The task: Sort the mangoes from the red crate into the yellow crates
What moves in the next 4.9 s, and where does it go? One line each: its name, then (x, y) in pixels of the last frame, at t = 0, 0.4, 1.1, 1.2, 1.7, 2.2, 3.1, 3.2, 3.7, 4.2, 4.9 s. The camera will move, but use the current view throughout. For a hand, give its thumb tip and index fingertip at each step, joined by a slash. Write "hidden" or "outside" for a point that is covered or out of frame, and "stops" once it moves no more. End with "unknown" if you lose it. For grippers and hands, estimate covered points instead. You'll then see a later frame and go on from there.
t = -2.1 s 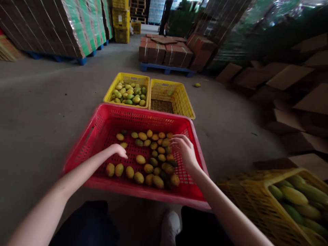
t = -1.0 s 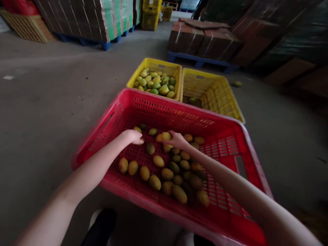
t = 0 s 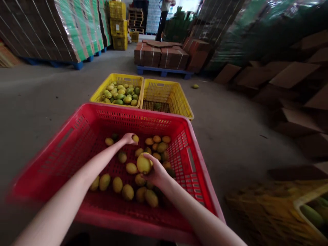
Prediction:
large round yellow mango: (144, 163) (145, 145) (144, 146) (143, 147) (145, 152) (145, 154) (144, 149) (144, 149) (146, 144) (141, 154) (138, 163)
small yellow mango: (135, 139) (130, 141) (130, 147) (129, 145) (130, 148) (131, 150) (128, 144) (130, 148) (132, 143) (122, 151) (120, 150)
left hand: (137, 145)/(136, 138) (129, 134)/(132, 141) (131, 149)/(132, 145) (129, 146)/(131, 143) (129, 155)/(130, 141) (131, 163)/(130, 144) (130, 156)/(125, 139) (130, 158)/(127, 141) (126, 146)/(128, 136) (122, 140)/(126, 146) (118, 144)/(125, 145)
right hand: (144, 155)/(141, 158) (148, 140)/(145, 139) (148, 141)/(142, 142) (143, 146)/(142, 143) (140, 153)/(147, 142) (137, 157)/(145, 145) (132, 156)/(147, 140) (134, 156)/(148, 140) (147, 145)/(149, 141) (143, 145)/(139, 145) (140, 149)/(131, 154)

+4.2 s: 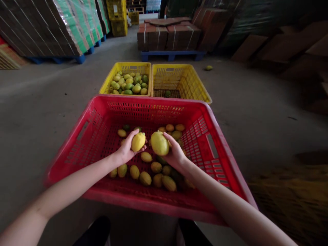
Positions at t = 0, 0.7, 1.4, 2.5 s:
large round yellow mango: (159, 143) (157, 152) (163, 149) (164, 136)
small yellow mango: (138, 141) (136, 141) (137, 141) (143, 134)
left hand: (138, 130)/(143, 136) (135, 135)/(141, 135) (137, 132)/(140, 134) (149, 143)/(142, 127)
right hand: (161, 133)/(156, 134) (157, 138)/(149, 144) (161, 134)/(157, 140) (155, 143)/(167, 128)

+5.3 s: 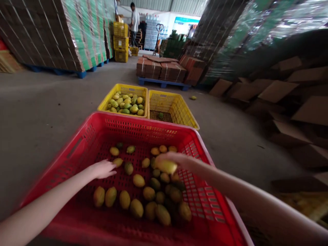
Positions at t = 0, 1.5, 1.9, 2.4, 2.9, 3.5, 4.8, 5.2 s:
large round yellow mango: (166, 165) (158, 112) stops
large blemished yellow-green mango: hidden hidden (152, 166) (156, 167) (163, 162) (155, 170) (159, 168) (154, 173)
small green mango: (129, 167) (129, 167) (129, 167) (136, 168) (143, 168) (139, 167) (141, 165) (138, 170)
left hand: (116, 171)/(116, 170) (117, 163)/(116, 165) (113, 167)/(112, 167) (145, 176)/(145, 173) (149, 175)/(145, 169) (141, 175)/(144, 160) (145, 179)/(142, 160) (141, 158)/(142, 177)
right hand: (171, 131)/(170, 136) (156, 159)/(151, 153) (157, 172)/(150, 160) (151, 173)/(155, 159) (161, 168)/(160, 155) (148, 178)/(151, 161) (151, 179)/(158, 157) (152, 162)/(146, 171)

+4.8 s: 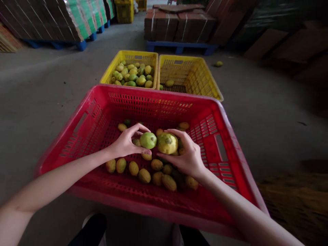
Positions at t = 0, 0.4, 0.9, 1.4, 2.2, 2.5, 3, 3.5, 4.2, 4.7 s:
large blemished yellow-green mango: (168, 143) (162, 148) (168, 146) (168, 148) (162, 151) (163, 150) (165, 164) (164, 147) (160, 143) (161, 141)
small green mango: (148, 140) (145, 145) (142, 137) (140, 138) (138, 143) (136, 145) (136, 146) (136, 140) (146, 142) (146, 137)
left hand: (152, 153)/(149, 134) (148, 133)/(149, 151) (139, 129)/(148, 134) (139, 129)/(145, 133) (139, 133)/(146, 140) (140, 132)/(142, 141) (141, 132)/(143, 145) (136, 132)/(141, 136) (150, 153)/(151, 138) (149, 144)/(149, 131)
right hand: (159, 153)/(167, 131) (160, 137)/(154, 146) (168, 133)/(164, 136) (167, 135)/(163, 139) (162, 142)/(156, 143) (165, 136)/(159, 141) (160, 146)/(155, 157) (165, 137)/(156, 141) (153, 150)/(158, 137) (160, 144)/(163, 136)

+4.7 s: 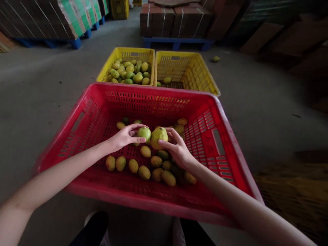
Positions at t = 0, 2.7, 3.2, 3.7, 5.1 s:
large blemished yellow-green mango: (159, 137) (167, 147) (178, 81) stops
small green mango: (144, 135) (136, 141) stops
left hand: (147, 141)/(147, 128) (123, 154)/(122, 151) (123, 155)/(122, 152) (124, 155)/(123, 151) (122, 157)/(121, 155)
right hand: (158, 140)/(161, 132) (169, 127)/(168, 125) (192, 119)/(187, 122) (179, 129)/(174, 127) (169, 131)/(170, 129)

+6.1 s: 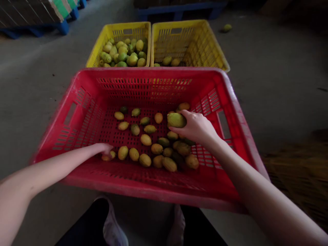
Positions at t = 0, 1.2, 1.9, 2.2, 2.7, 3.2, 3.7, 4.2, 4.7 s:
bumpy light green mango: (176, 120) (176, 120) (176, 114) (172, 118) (173, 116) (170, 119) (170, 119) (168, 120) (172, 116)
pale yellow mango with pink blush: (108, 155) (108, 154) (145, 111) (150, 120) (150, 114) (150, 117) (149, 118) (148, 119) (150, 117)
left hand: (111, 160)/(112, 154) (113, 158)/(111, 152) (144, 105)/(145, 109) (152, 118)/(152, 114) (155, 118)/(150, 107) (156, 121)/(149, 111) (155, 123)/(148, 112) (152, 119)/(148, 114) (156, 127)/(150, 110)
right hand: (170, 127)/(178, 119) (170, 127)/(178, 119) (166, 120)/(171, 114) (163, 121)/(166, 115) (162, 125)/(168, 111) (160, 128)/(167, 114) (160, 129)/(166, 113) (158, 130)/(164, 115) (161, 126)/(169, 110)

